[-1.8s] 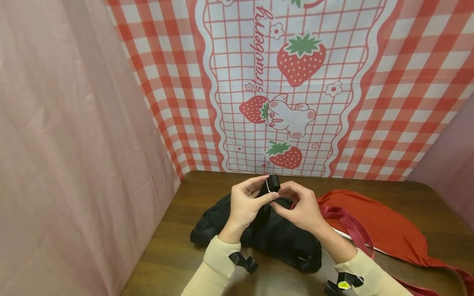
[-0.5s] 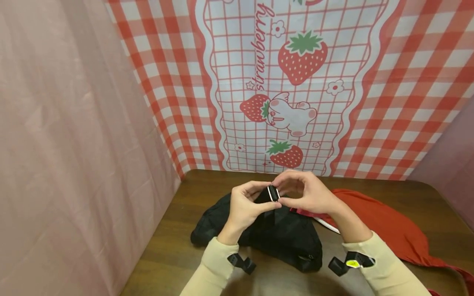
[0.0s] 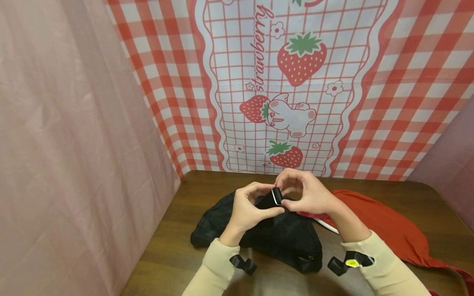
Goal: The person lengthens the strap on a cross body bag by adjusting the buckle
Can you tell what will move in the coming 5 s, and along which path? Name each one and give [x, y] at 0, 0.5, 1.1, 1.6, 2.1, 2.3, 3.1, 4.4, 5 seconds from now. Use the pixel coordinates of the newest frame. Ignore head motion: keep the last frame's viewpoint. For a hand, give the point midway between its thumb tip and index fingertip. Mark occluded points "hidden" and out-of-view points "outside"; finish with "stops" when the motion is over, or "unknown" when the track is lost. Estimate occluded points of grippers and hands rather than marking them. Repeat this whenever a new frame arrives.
left hand: [282, 197] [283, 195] [282, 192] [280, 188] [278, 189] [278, 190] [271, 183] stops
right hand: [283, 196] [283, 195] [281, 190] [285, 179] [282, 178] [280, 180] [269, 197] [274, 199] [275, 203]

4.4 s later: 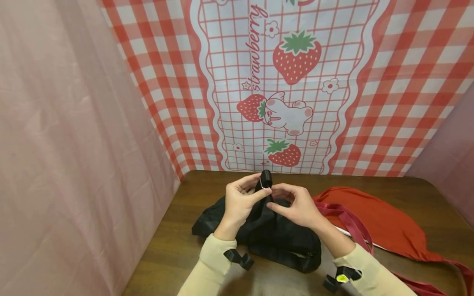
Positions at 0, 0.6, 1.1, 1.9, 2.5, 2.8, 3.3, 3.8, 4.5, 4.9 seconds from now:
left hand: [270, 180] [271, 181] [269, 181] [275, 187] [281, 192] [279, 189] [276, 187] [275, 187] [265, 179] [266, 180]
right hand: [271, 197] [273, 201] [277, 201] [276, 188] [279, 194] [279, 189] [273, 184] [272, 176] [269, 193] [270, 198]

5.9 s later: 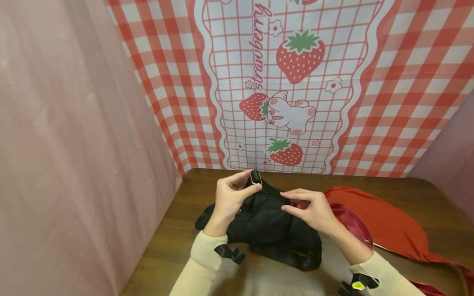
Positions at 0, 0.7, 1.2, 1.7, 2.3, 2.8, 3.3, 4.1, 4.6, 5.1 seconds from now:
black crossbody bag: [264, 222] [267, 220] [269, 226] [272, 220] [266, 218] [261, 218] [280, 225] stops
red crossbody bag: [378, 217] [378, 217] [378, 217] [378, 217] [378, 217] [378, 217] [371, 227] [351, 226] [299, 214] [307, 231]
left hand: [261, 177] [266, 180] [270, 202] [229, 199] [225, 238] [241, 239] [272, 221] [296, 196] [258, 179] [256, 179]
right hand: [285, 201] [285, 194] [288, 177] [307, 204] [313, 250] [346, 212] [337, 207] [342, 188] [392, 177] [410, 173]

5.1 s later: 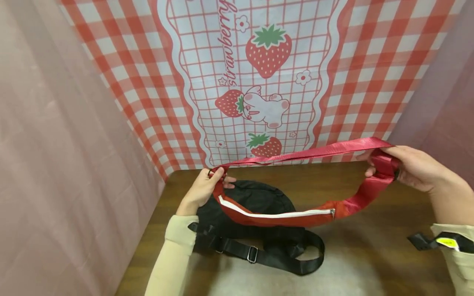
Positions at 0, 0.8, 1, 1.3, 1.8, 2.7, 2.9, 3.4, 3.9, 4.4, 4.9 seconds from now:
red crossbody bag: [276, 220] [275, 197] [284, 174] [276, 199] [265, 189] [276, 202] [280, 207] [284, 204] [281, 203] [284, 205] [282, 206]
left hand: [235, 175] [225, 165] [226, 158] [226, 195] [209, 187] [247, 188] [285, 186] [287, 177] [284, 176] [286, 177] [291, 179]

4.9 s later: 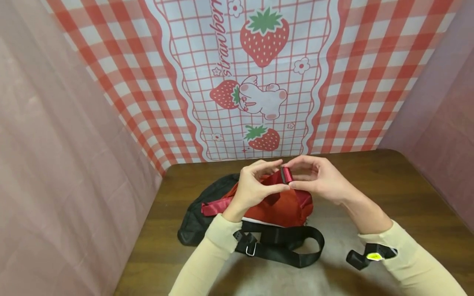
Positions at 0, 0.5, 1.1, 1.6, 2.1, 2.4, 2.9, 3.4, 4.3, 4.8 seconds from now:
red crossbody bag: [278, 206] [276, 205] [277, 205] [276, 205] [273, 204] [269, 203] [271, 208] [271, 209] [273, 208] [274, 209]
left hand: [289, 174] [289, 168] [290, 170] [289, 170] [283, 167] [273, 164] [269, 163] [270, 162] [271, 163] [279, 170]
right hand: [291, 175] [292, 168] [295, 165] [296, 158] [290, 161] [284, 178] [279, 178] [279, 176] [286, 176] [280, 172]

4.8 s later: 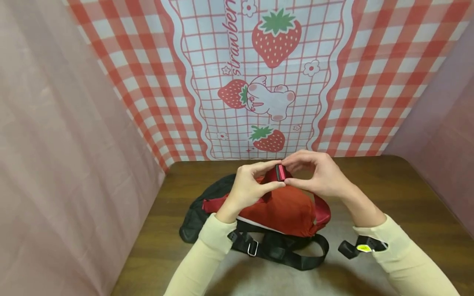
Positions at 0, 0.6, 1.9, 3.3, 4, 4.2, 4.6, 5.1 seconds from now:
left hand: [286, 171] [286, 170] [282, 165] [282, 163] [283, 170] [284, 170] [285, 170] [279, 163]
right hand: [287, 174] [292, 164] [286, 172] [285, 179] [285, 172] [287, 166] [285, 164] [284, 168]

